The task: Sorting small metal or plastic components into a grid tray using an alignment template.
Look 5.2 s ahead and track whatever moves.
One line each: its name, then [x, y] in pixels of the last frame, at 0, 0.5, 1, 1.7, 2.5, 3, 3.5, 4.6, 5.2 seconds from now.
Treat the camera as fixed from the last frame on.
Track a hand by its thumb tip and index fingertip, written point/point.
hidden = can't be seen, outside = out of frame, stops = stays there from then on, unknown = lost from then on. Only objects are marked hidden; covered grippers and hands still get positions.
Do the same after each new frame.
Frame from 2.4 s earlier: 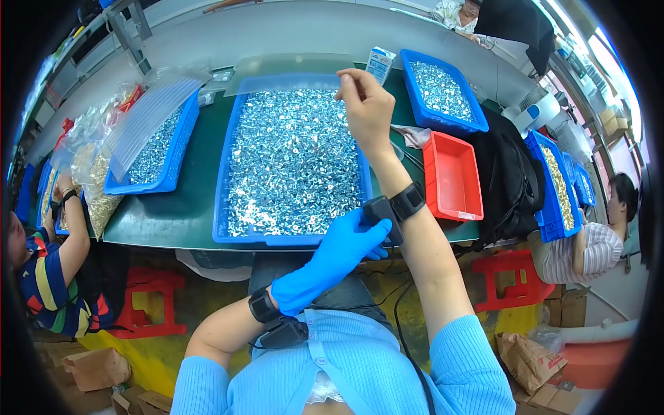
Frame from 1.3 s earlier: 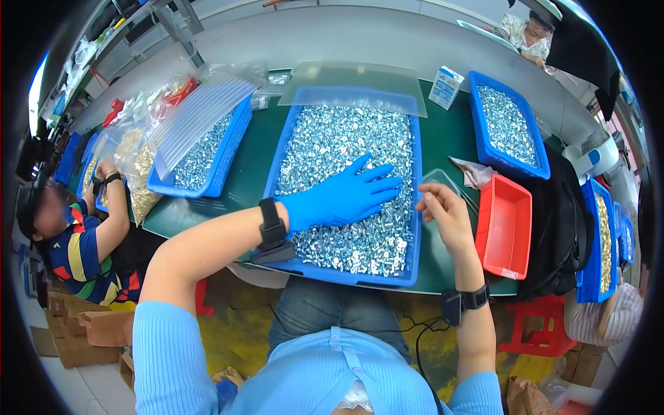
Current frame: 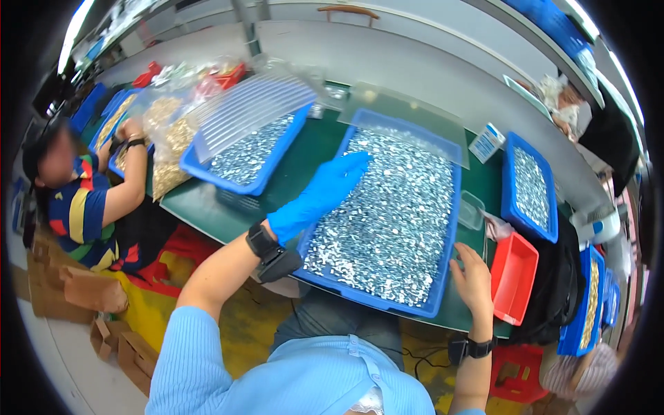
flat translucent plastic sheet: [407, 122] [407, 122] [403, 114] [419, 137] [419, 136] [422, 135] [426, 125] [527, 190] [520, 184]
left hand: [363, 169]/[368, 158] [223, 158]/[204, 129] [225, 155]/[217, 126] [226, 153]/[219, 127] [345, 105]/[353, 113] [355, 104]/[359, 93] [300, 114]/[319, 115] [212, 208]/[234, 199] [213, 150]/[223, 145]
right hand: [456, 260]/[459, 243] [442, 190]/[441, 178] [454, 161]/[446, 146] [487, 183]/[476, 166] [489, 184]/[479, 168] [492, 187]/[483, 169] [492, 170]/[486, 156] [549, 232]/[551, 226] [550, 219]/[548, 216]

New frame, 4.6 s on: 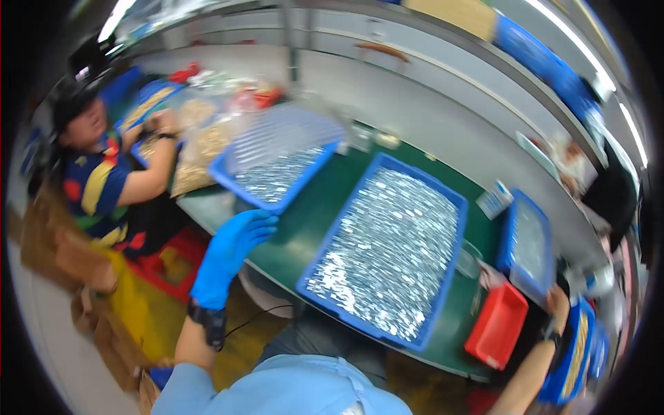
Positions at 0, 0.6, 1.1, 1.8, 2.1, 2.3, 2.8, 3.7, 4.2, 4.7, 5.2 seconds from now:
clear slotted alignment template: [282, 135] [282, 135] [295, 133] [465, 283] [513, 293] [500, 300] [475, 305] [453, 298] [440, 278] [443, 254] [446, 249]
handful of small silver components: hidden hidden hidden hidden hidden hidden hidden hidden [384, 196] [421, 220] [387, 214]
left hand: [243, 217]/[265, 214] [251, 164]/[260, 162] [266, 141]/[279, 137] [382, 287]/[394, 280] [347, 318]/[352, 305] [342, 312]/[341, 301] [326, 296]/[320, 283] [409, 221]/[410, 198] [393, 205]/[392, 202] [429, 226]/[425, 226] [394, 197]/[398, 195]
right hand: [548, 291]/[551, 285] [552, 279]/[550, 276] [557, 276]/[554, 269] [513, 352]/[505, 332] [534, 371]/[541, 344] [526, 373]/[530, 348] [520, 362]/[515, 342] [519, 336]/[502, 321] [515, 309]/[493, 295] [515, 255]/[487, 250] [516, 258]/[489, 247]

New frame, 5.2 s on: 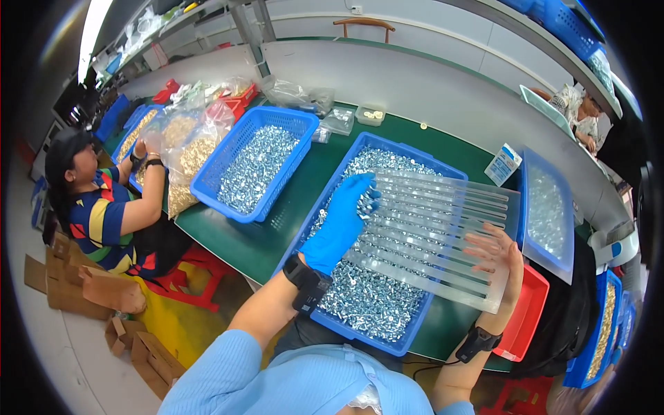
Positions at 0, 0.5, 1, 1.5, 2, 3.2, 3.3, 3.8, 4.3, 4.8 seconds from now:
clear slotted alignment template: [436, 234] [436, 231] [451, 236] [468, 240] [462, 234] [457, 230] [457, 230] [458, 228] [473, 220] [458, 223]
handful of small silver components: [366, 202] [365, 188] hidden hidden hidden hidden hidden hidden hidden hidden
left hand: [370, 182]/[375, 179] [358, 170]/[365, 165] [368, 161]/[373, 164] [372, 217]/[369, 202] [415, 211]/[411, 206] [388, 190]/[395, 190] [385, 191]/[390, 190] [406, 240]/[407, 211] [376, 260]/[375, 229] [376, 227]/[372, 217]
right hand: [520, 239]/[488, 225] [510, 242]/[487, 225] [532, 250]/[511, 232] [549, 259]/[532, 240] [528, 244]/[506, 225] [525, 241]/[504, 224] [525, 241]/[504, 224] [531, 245]/[513, 223] [542, 249]/[526, 227] [520, 241]/[504, 222]

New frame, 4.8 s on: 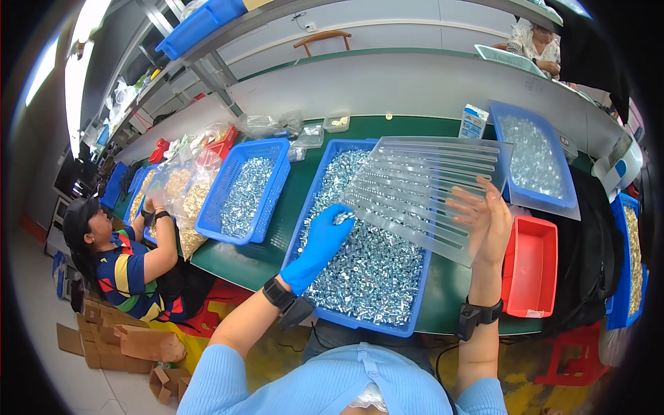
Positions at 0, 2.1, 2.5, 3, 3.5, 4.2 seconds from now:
handful of small silver components: hidden hidden hidden [347, 231] [390, 168] [401, 169]
left hand: [359, 221]/[355, 214] [404, 210]/[403, 187] [359, 251]/[353, 226] [363, 235]/[359, 228] [407, 162]/[405, 164] [389, 133]/[401, 162]

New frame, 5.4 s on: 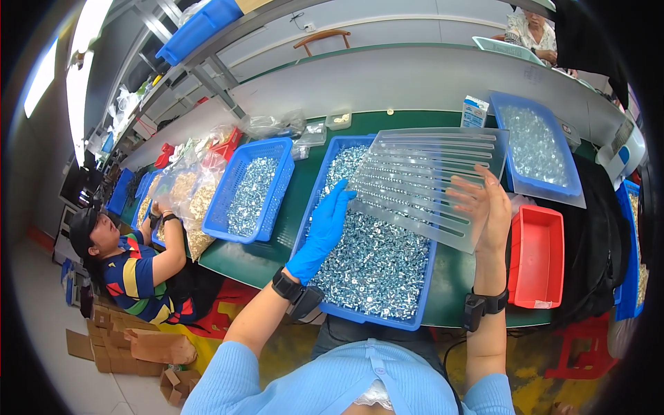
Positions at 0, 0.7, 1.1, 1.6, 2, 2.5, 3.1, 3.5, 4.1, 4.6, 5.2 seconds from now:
handful of small silver components: hidden hidden hidden [351, 227] [423, 175] [423, 170] [416, 178] hidden hidden hidden hidden
handful of small silver components: hidden hidden hidden hidden hidden hidden hidden hidden [361, 243] [428, 213] [413, 189]
left hand: [344, 197]/[348, 186] [346, 209]/[340, 194] [395, 264]/[394, 238] [368, 230]/[367, 223] [433, 176]/[428, 172] [416, 140]/[425, 149] [402, 136]/[423, 169] [374, 244]/[369, 237] [372, 250]/[373, 238] [433, 217]/[433, 206] [399, 147]/[418, 163]

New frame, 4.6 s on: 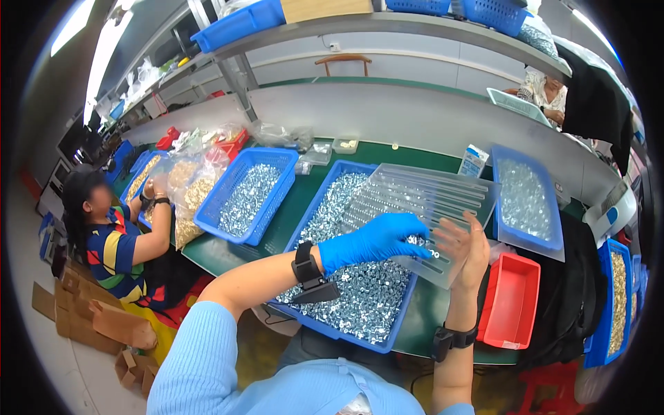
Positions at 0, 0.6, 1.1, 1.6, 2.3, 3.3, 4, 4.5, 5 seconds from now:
clear slotted alignment template: [418, 218] [419, 215] [415, 217] [420, 218] [419, 216] [425, 219] [431, 204] stops
handful of small silver components: [420, 243] [410, 218] [410, 224] [410, 232] hidden hidden hidden hidden hidden
left hand: [424, 247]/[425, 237] [405, 178]/[419, 195] [394, 185]/[413, 201] [407, 195]/[425, 225] [325, 237]/[339, 237] [329, 194]/[347, 203] [339, 197]/[356, 204] [319, 185]/[334, 191] [317, 185]/[331, 192]
right hand: [478, 221]/[463, 209] [484, 217]/[468, 206] [483, 219]/[467, 207] [480, 222]/[466, 209] [485, 216]/[469, 204] [509, 234]/[483, 205] [502, 222]/[479, 195] [507, 225]/[476, 199] [507, 227]/[472, 201]

